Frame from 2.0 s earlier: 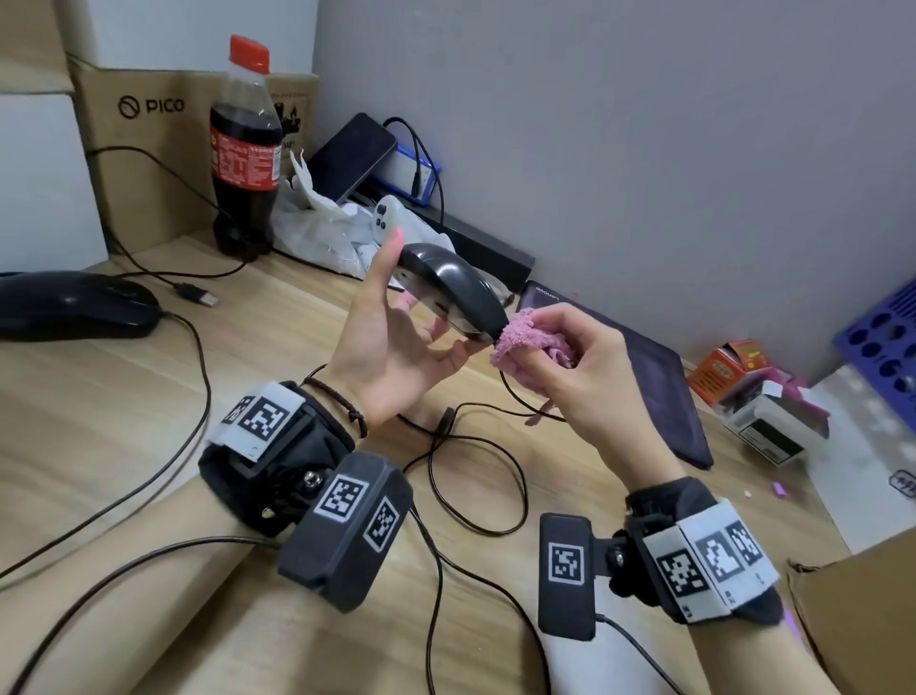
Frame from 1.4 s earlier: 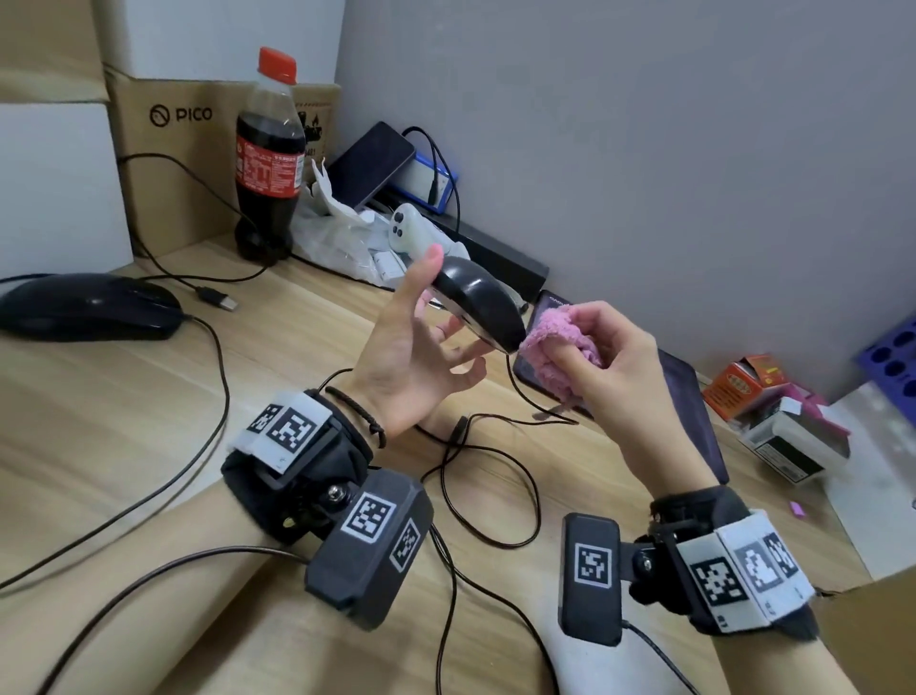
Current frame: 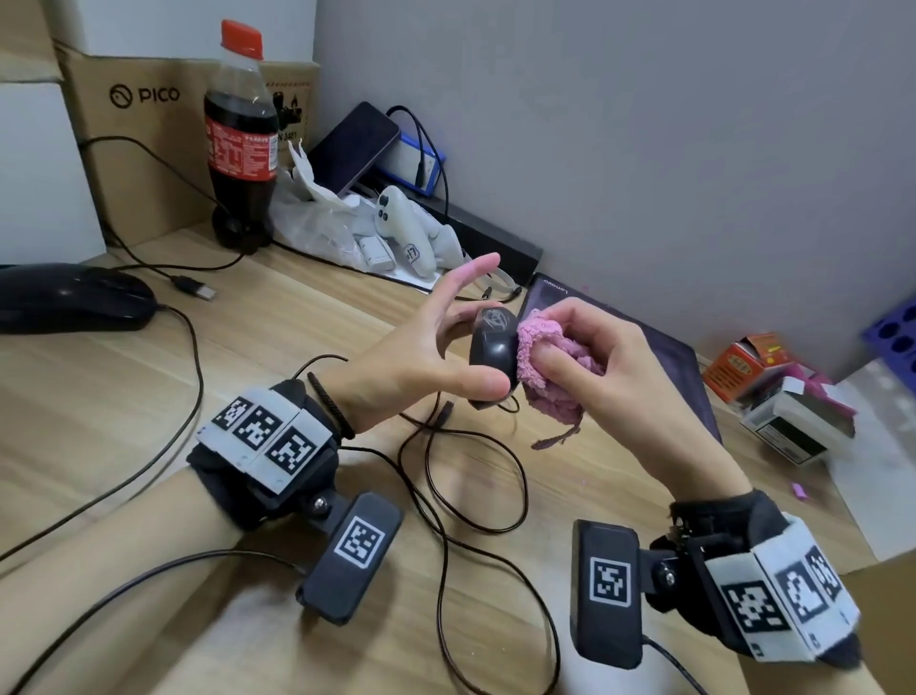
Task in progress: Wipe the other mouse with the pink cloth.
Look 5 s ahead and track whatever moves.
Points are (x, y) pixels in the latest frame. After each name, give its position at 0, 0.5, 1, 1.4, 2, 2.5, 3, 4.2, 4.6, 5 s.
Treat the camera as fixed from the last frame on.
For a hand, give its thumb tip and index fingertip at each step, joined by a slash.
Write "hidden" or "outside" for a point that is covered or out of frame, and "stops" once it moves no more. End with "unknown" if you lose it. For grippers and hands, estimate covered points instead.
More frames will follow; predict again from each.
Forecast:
black wired mouse: (494, 354) (521, 388) (558, 427) (549, 429) (562, 482) (574, 504) (556, 475) (562, 491) (560, 493) (552, 471)
pink cloth: (551, 370) (584, 404) (613, 454) (604, 456) (656, 452) (626, 461) (624, 458) (635, 450) (615, 445) (624, 452)
left hand: (511, 389)/(503, 261) (539, 459)/(559, 268) (568, 504)/(614, 306) (556, 502)/(624, 295) (565, 552)/(612, 323) (569, 566)/(602, 331) (573, 506)/(571, 312) (567, 550)/(578, 334) (585, 553)/(568, 318) (565, 507)/(550, 317)
right hand: (526, 342)/(520, 343) (556, 370)/(553, 368) (589, 415)/(594, 426) (580, 420)/(588, 432) (628, 417)/(632, 424) (596, 430)/(605, 436) (588, 425)/(591, 428) (605, 419)/(602, 421) (583, 426)/(588, 429) (586, 426)/(585, 419)

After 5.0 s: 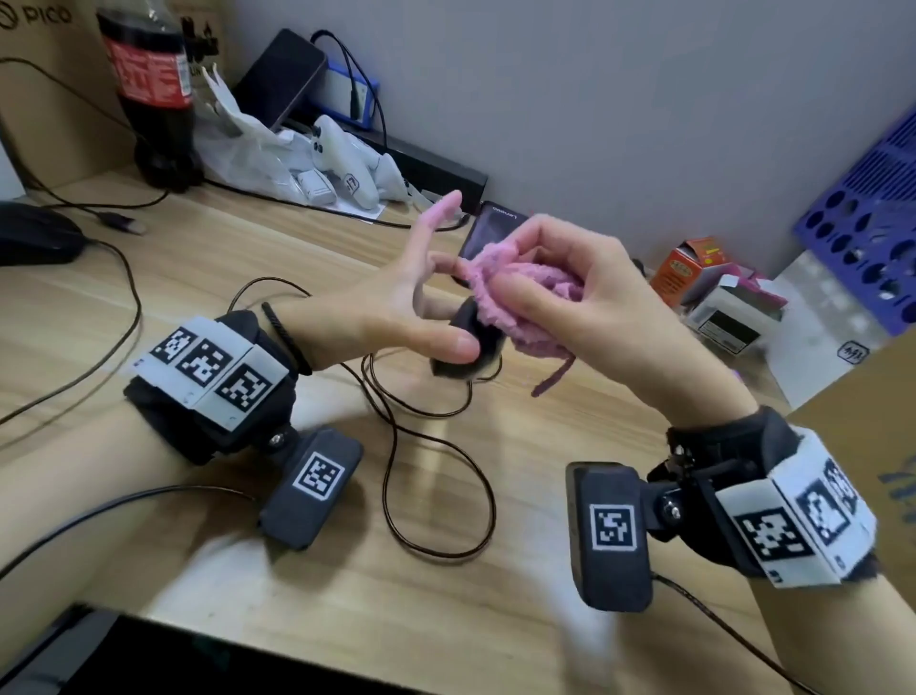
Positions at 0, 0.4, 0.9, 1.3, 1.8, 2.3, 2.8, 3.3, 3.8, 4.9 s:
black wired mouse: (474, 340) (463, 375) (485, 374) (483, 350) (463, 293) (432, 292) (447, 292) (447, 297) (431, 289) (410, 263)
pink cloth: (524, 299) (519, 336) (540, 338) (549, 358) (538, 292) (502, 261) (495, 265) (500, 280) (478, 273) (524, 323)
left hand: (476, 356)/(466, 204) (459, 432)/(496, 230) (476, 428)/(527, 223) (475, 412)/(510, 207) (462, 312)/(460, 157) (451, 298)/(437, 171) (454, 298)/(451, 180) (458, 292)/(439, 197) (420, 227)/(459, 281) (385, 206)/(437, 275)
right hand: (487, 279)/(489, 276) (493, 321)/(498, 325) (503, 304)/(509, 316) (517, 322)/(522, 331) (507, 248)/(503, 257) (476, 224)/(472, 230) (467, 235)/(469, 242) (477, 243)/(478, 252) (455, 227)/(453, 235) (499, 279)/(505, 288)

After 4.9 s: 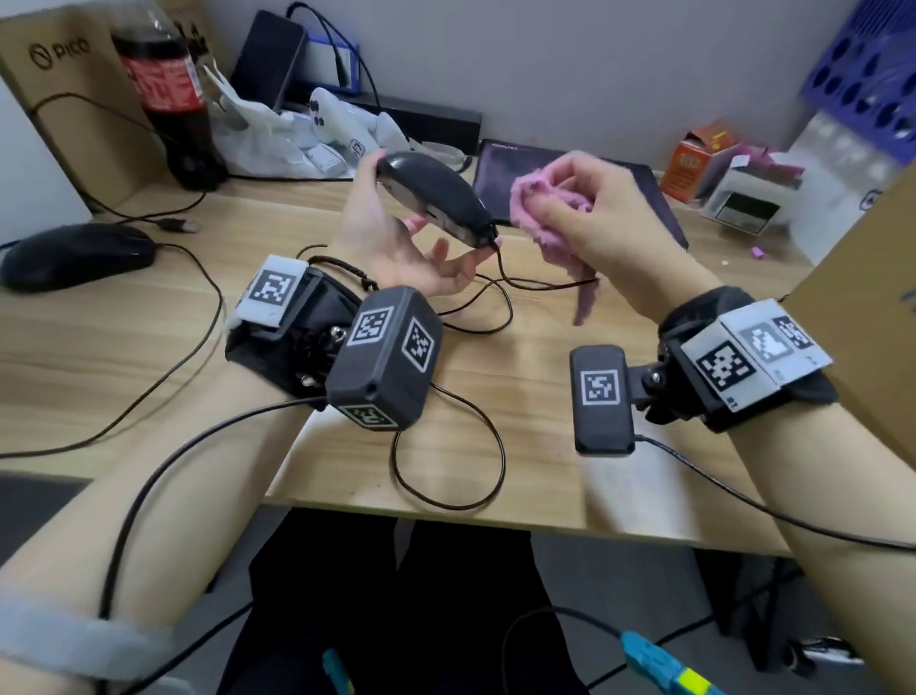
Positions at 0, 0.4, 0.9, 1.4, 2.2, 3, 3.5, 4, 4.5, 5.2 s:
black wired mouse: (437, 198) (439, 175) (478, 189) (492, 219) (472, 206) (467, 198) (421, 197) (412, 213) (418, 201) (380, 175)
pink cloth: (550, 224) (524, 206) (541, 238) (556, 260) (523, 253) (540, 198) (471, 255) (412, 174) (427, 127) (458, 201)
left hand: (407, 148)/(462, 206) (407, 106)/(491, 176) (457, 125)/(498, 181) (460, 159)/(534, 219) (449, 136)/(514, 191) (450, 115)/(497, 185) (404, 123)/(461, 187) (379, 135)/(451, 165) (402, 116)/(442, 152) (362, 107)/(425, 155)
right hand: (521, 188)/(527, 196) (501, 174)/(497, 180) (520, 196)/(525, 207) (533, 219)/(529, 224) (504, 244)/(505, 244) (527, 175)/(520, 173) (458, 245)/(452, 246) (428, 188)/(394, 181) (465, 143)/(404, 100) (475, 230)/(422, 222)

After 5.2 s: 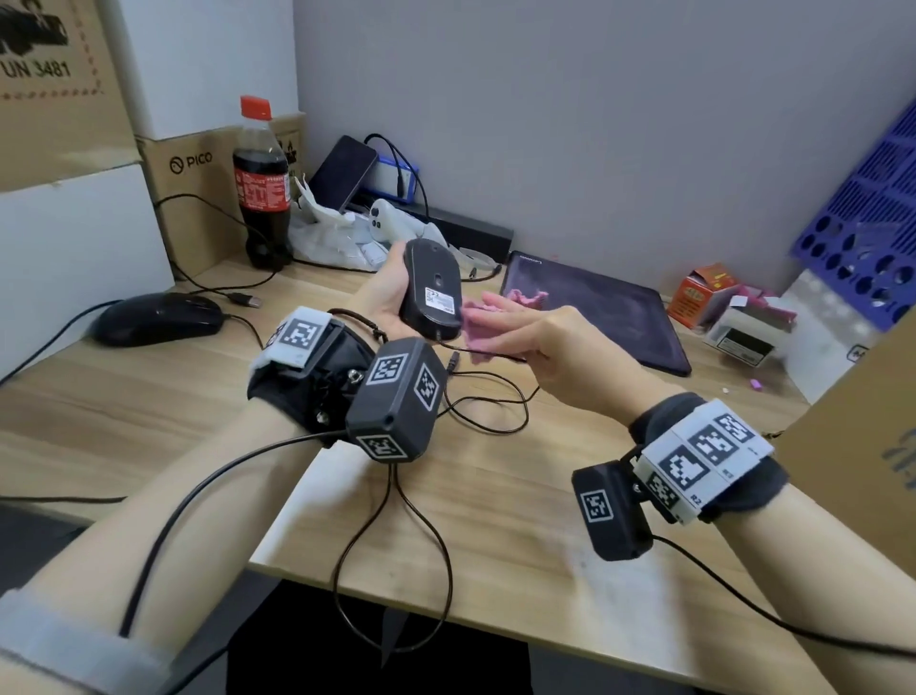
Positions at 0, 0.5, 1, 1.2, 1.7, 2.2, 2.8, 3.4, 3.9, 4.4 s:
black wired mouse: (431, 289) (425, 285) (450, 292) (451, 290) (461, 296) (456, 329) (453, 335) (463, 334) (482, 322) (467, 316)
pink cloth: (495, 322) (435, 298) (486, 291) (469, 313) (498, 282) (478, 295) (480, 286) (500, 358) (510, 341) (486, 335)
left hand: (425, 237)/(471, 280) (415, 253)/(455, 282) (441, 211)/(506, 282) (467, 225)/(511, 294) (440, 221)/(510, 282) (483, 277)/(498, 304) (483, 283)/(500, 307) (489, 276)/(504, 331) (507, 267)/(526, 315) (479, 273)/(509, 315)
right hand: (506, 346)/(463, 336) (436, 301)/(423, 300) (489, 281)/(472, 273) (473, 308)/(453, 302) (503, 269)/(491, 267) (479, 288)/(466, 273) (482, 274)/(467, 266) (492, 338)/(483, 336) (505, 315)/(499, 317) (476, 334)/(476, 325)

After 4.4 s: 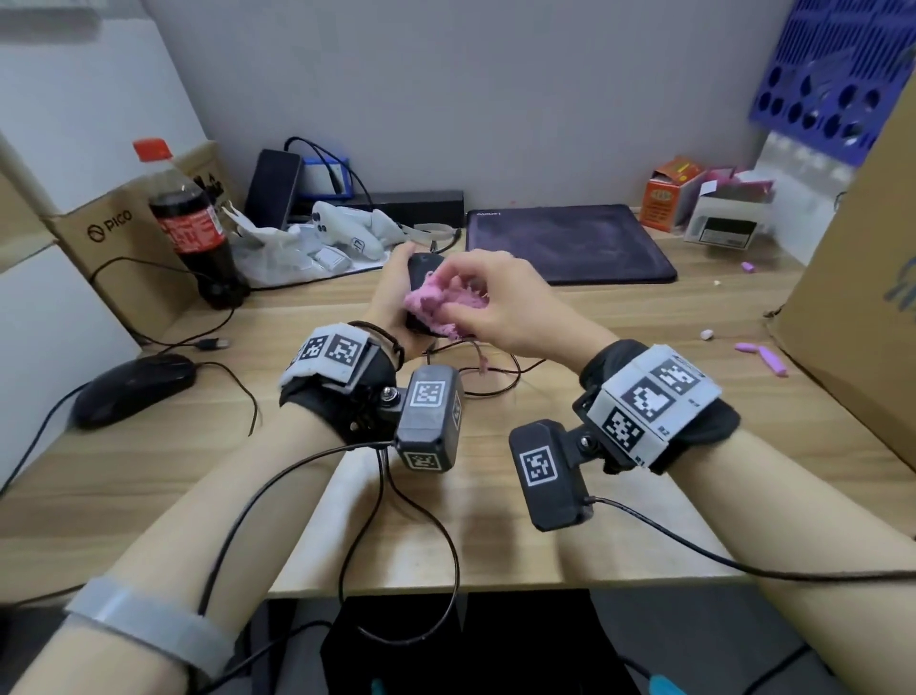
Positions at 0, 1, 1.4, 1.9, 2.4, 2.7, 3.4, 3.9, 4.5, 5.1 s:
black wired mouse: (424, 289) (425, 309) (431, 304) (453, 328) (439, 308) (455, 318) (454, 317) (453, 284) (483, 307) (503, 299)
pink cloth: (442, 302) (470, 301) (472, 280) (433, 299) (445, 288) (445, 279) (439, 264) (520, 267) (509, 277) (549, 294)
left hand: (422, 243)/(464, 276) (428, 279)/(450, 296) (434, 265)/(462, 288) (441, 238)/(476, 265) (431, 237)/(476, 262) (462, 237)/(490, 251) (461, 246)/(487, 272) (444, 220)/(479, 264) (470, 252)/(521, 273) (461, 248)/(519, 265)
right hand: (432, 305)/(430, 296) (445, 306)/(457, 295) (458, 288)/(457, 260) (417, 320)/(420, 293) (420, 294)/(426, 287) (420, 281)/(426, 272) (421, 267)/(421, 260) (499, 257)/(507, 256) (486, 272)/(492, 269) (544, 279)/(531, 276)

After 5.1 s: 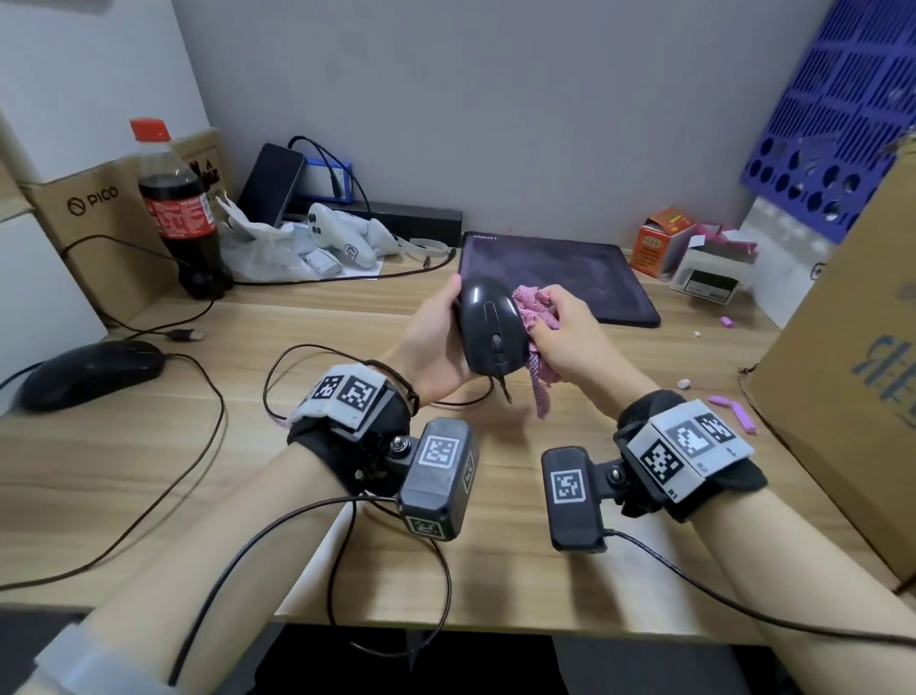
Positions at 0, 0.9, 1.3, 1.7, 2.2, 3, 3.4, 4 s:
black wired mouse: (491, 327) (462, 330) (466, 334) (443, 319) (476, 346) (406, 304) (385, 303) (271, 292)
pink cloth: (537, 328) (517, 324) (516, 289) (485, 345) (511, 264) (483, 333) (442, 331) (327, 327)
left hand: (455, 272)/(511, 295) (458, 260)/(515, 310) (438, 262)/(502, 307) (404, 267)/(489, 304) (452, 279)/(512, 320) (376, 285)/(418, 277) (340, 302)/(378, 305) (208, 281)/(299, 261)
right hand: (534, 312)/(521, 308) (497, 311)/(497, 311) (501, 267)/(495, 264) (462, 334)/(472, 334) (502, 242)/(504, 246) (490, 325)/(475, 307) (443, 334)/(420, 326) (317, 312)/(320, 346)

